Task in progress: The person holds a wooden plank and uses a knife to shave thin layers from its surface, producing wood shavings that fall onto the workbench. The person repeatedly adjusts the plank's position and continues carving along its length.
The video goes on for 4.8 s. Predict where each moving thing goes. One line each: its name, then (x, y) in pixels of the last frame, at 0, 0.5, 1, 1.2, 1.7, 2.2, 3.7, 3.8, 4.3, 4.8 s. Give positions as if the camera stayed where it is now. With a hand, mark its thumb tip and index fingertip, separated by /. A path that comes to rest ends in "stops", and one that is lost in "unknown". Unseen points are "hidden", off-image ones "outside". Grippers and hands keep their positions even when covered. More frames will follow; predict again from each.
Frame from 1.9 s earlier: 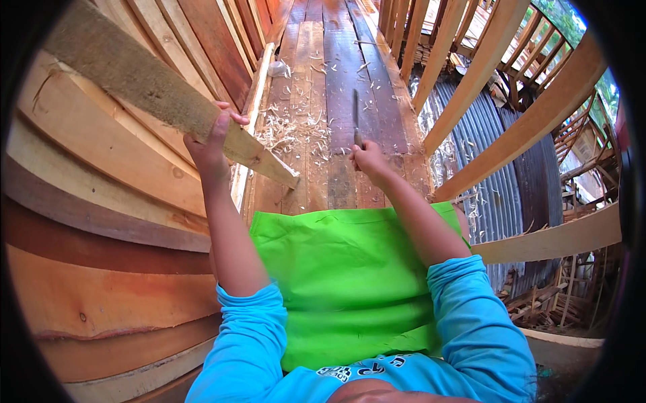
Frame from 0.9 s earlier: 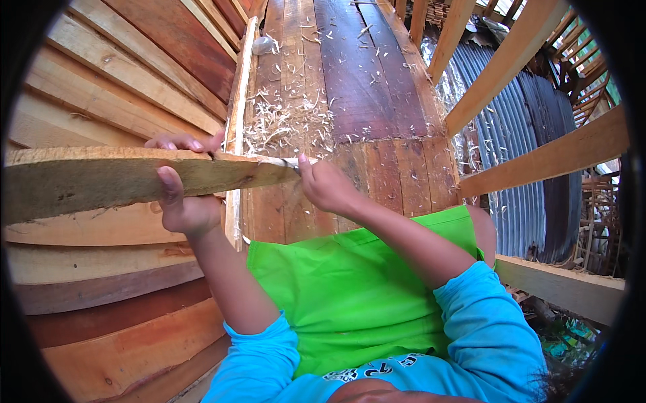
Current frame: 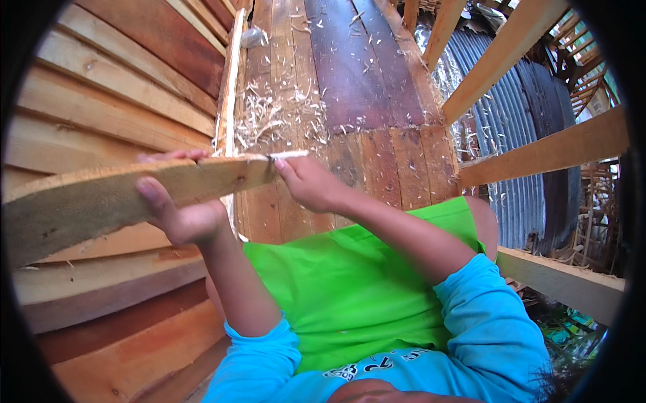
thin metal carving knife: (271, 158) (307, 155) (265, 157) (284, 152) (270, 159) (284, 154) (259, 160) (283, 155) (254, 159) (285, 155)
left hand: (134, 181)/(153, 150) (143, 167)/(164, 144) (146, 187)/(167, 160) (142, 185)/(163, 158) (144, 194)/(166, 164) (137, 190)/(158, 161) (141, 194)/(162, 163) (144, 188)/(166, 159) (138, 188)/(157, 161) (144, 184)/(162, 156)
right hand: (278, 161)/(288, 177) (306, 159)/(316, 172) (278, 160)/(285, 174) (291, 157)/(299, 174) (281, 164)/(293, 181) (291, 159)/(302, 177) (276, 158)/(289, 177) (287, 159)/(297, 178) (275, 164)/(284, 180) (290, 161)/(297, 175)

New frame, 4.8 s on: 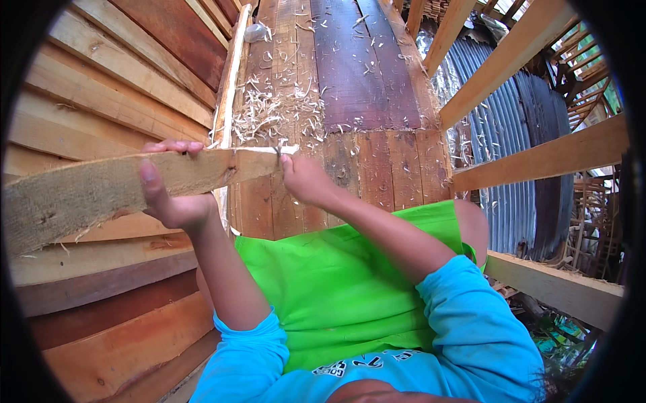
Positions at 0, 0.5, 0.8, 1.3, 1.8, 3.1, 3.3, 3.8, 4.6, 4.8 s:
long rough wooden plank: (122, 185) (123, 184) (122, 181) (122, 182) (121, 185) (124, 190) (122, 188) (119, 205) (120, 192) (119, 189)
thin metal carving knife: (279, 152) (284, 151) (284, 149) (290, 151) (291, 151) (290, 154) (304, 152) (258, 159) (300, 155) (277, 149)
left hand: (140, 171)/(159, 145) (142, 168)/(161, 145) (143, 167)/(162, 142) (144, 168)/(164, 143) (145, 171)/(164, 146) (142, 183)/(164, 151) (139, 183)/(163, 151) (133, 204)/(152, 172) (133, 188)/(154, 157) (134, 179)/(156, 151)
right hand: (283, 158)/(289, 172) (285, 157)/(289, 170) (289, 156)/(292, 172) (290, 156)/(295, 170) (289, 159)/(294, 177) (289, 153)/(294, 174) (301, 157)/(308, 172) (267, 156)/(275, 180) (291, 159)/(295, 174) (282, 152)/(279, 170)

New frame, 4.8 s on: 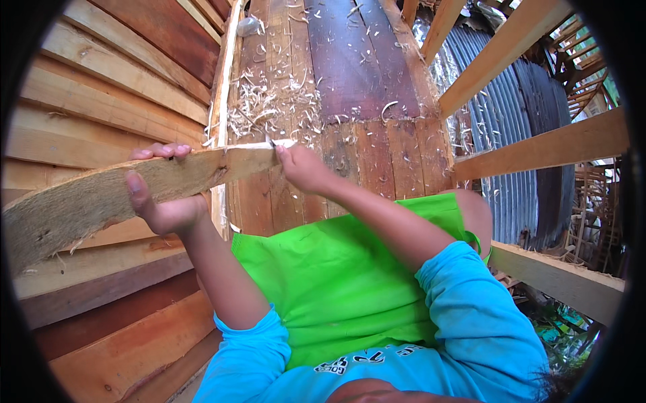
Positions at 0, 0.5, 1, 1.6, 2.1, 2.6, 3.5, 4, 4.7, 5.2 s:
thin metal carving knife: (273, 144) (277, 145) (248, 150) (254, 151) (258, 149) (273, 145) (247, 148) (267, 146) (280, 145) (277, 145)
left hand: (126, 185)/(147, 154) (132, 179)/(150, 154) (129, 180)/(147, 154) (131, 178)/(149, 153) (131, 174)/(150, 155) (129, 170)/(149, 150) (128, 173)/(148, 154) (133, 169)/(152, 151) (134, 166)/(154, 150) (129, 167)/(148, 155)
right hand: (278, 147)/(276, 165) (275, 154)/(280, 167) (268, 156)/(274, 165) (269, 152)/(275, 167) (269, 155)/(274, 165) (276, 152)/(283, 164) (269, 155)/(275, 165) (273, 153)/(278, 165) (286, 153)/(295, 163) (284, 151)/(297, 156)

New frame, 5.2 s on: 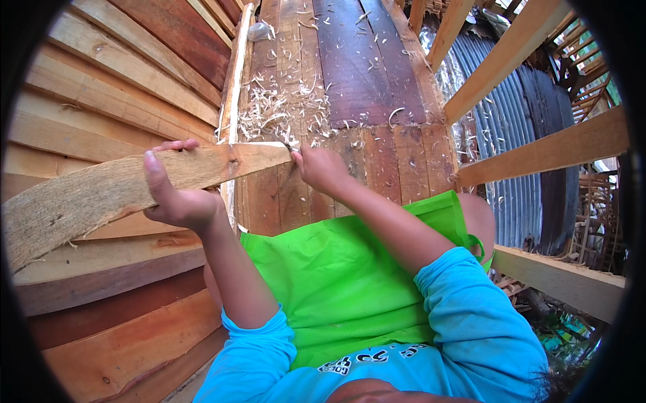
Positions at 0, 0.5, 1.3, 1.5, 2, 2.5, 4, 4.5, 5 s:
thin metal carving knife: (289, 147) (271, 146) (297, 143) (308, 144) (294, 151) (302, 149) (295, 151) (307, 151) (293, 148)
left hand: (147, 158)/(166, 148) (145, 161)/(162, 146) (145, 159)/(162, 148) (152, 158)/(168, 144) (142, 162)/(162, 149) (147, 159)/(167, 145) (148, 167)/(166, 146) (151, 177)/(170, 150) (152, 194)/(172, 161)
right hand: (295, 154)/(307, 159) (285, 151)/(298, 164) (307, 150)/(319, 159) (314, 142)/(321, 149) (295, 158)/(300, 172) (297, 159)/(305, 170) (298, 152)/(303, 165) (305, 153)/(311, 167) (296, 152)/(301, 167)

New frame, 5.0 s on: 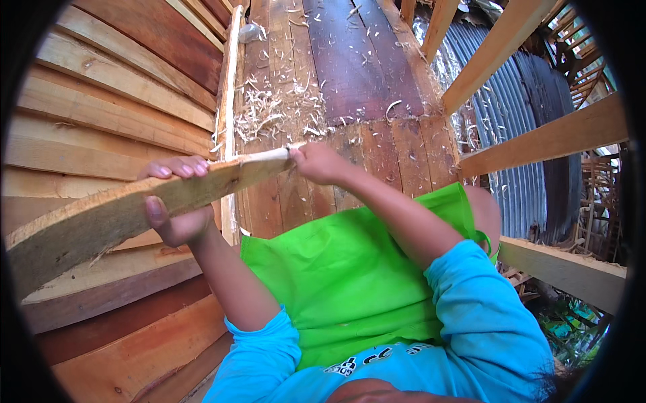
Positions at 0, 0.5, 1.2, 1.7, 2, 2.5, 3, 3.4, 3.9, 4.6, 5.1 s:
long rough wooden plank: (128, 216) (130, 220) (129, 229) (125, 219) (129, 219) (126, 215) (130, 215) (129, 211) (128, 212) stops
thin metal carving knife: (289, 150) (298, 148) (270, 161) (276, 156) (271, 156) (275, 156) (288, 153) (294, 150) (295, 151) (300, 150) (294, 152)
left hand: (147, 210)/(165, 176) (151, 217)/(168, 182) (148, 223)/(164, 186) (144, 207)/(163, 175) (148, 205)/(165, 173) (149, 202)/(163, 171) (151, 203)/(165, 170) (152, 200)/(166, 170) (150, 202)/(164, 170) (146, 201)/(161, 170) (143, 202)/(160, 172)
right hand: (292, 153)/(298, 168) (297, 152)/(307, 163) (287, 158)/(297, 171) (284, 153)/(284, 167) (283, 155)/(285, 170) (285, 154)/(287, 169) (289, 153)/(290, 169) (295, 154)/(297, 168) (288, 155)/(290, 170) (309, 155)/(317, 164) (298, 156)/(307, 168)

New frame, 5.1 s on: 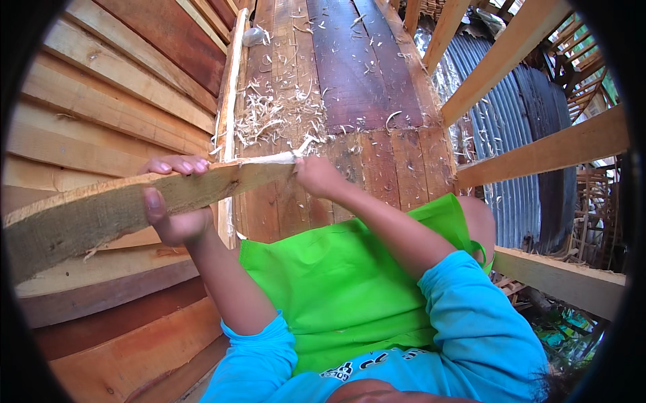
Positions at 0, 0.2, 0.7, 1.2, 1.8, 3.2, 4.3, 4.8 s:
long rough wooden plank: (126, 208) (126, 201) (126, 206) (123, 204) (124, 200) (125, 195) (123, 200) (123, 205)
left hand: (145, 195)/(164, 166) (146, 193)/(164, 163) (145, 197)/(167, 167) (140, 192)/(158, 165) (142, 181)/(161, 156) (142, 183)/(161, 157) stops
right hand: (300, 159)/(308, 171) (307, 160)/(316, 171) (310, 152)/(317, 156) (309, 159)/(316, 169) (299, 157)/(306, 172) (293, 160)/(298, 170) (311, 160)/(322, 165) (299, 160)/(307, 172)

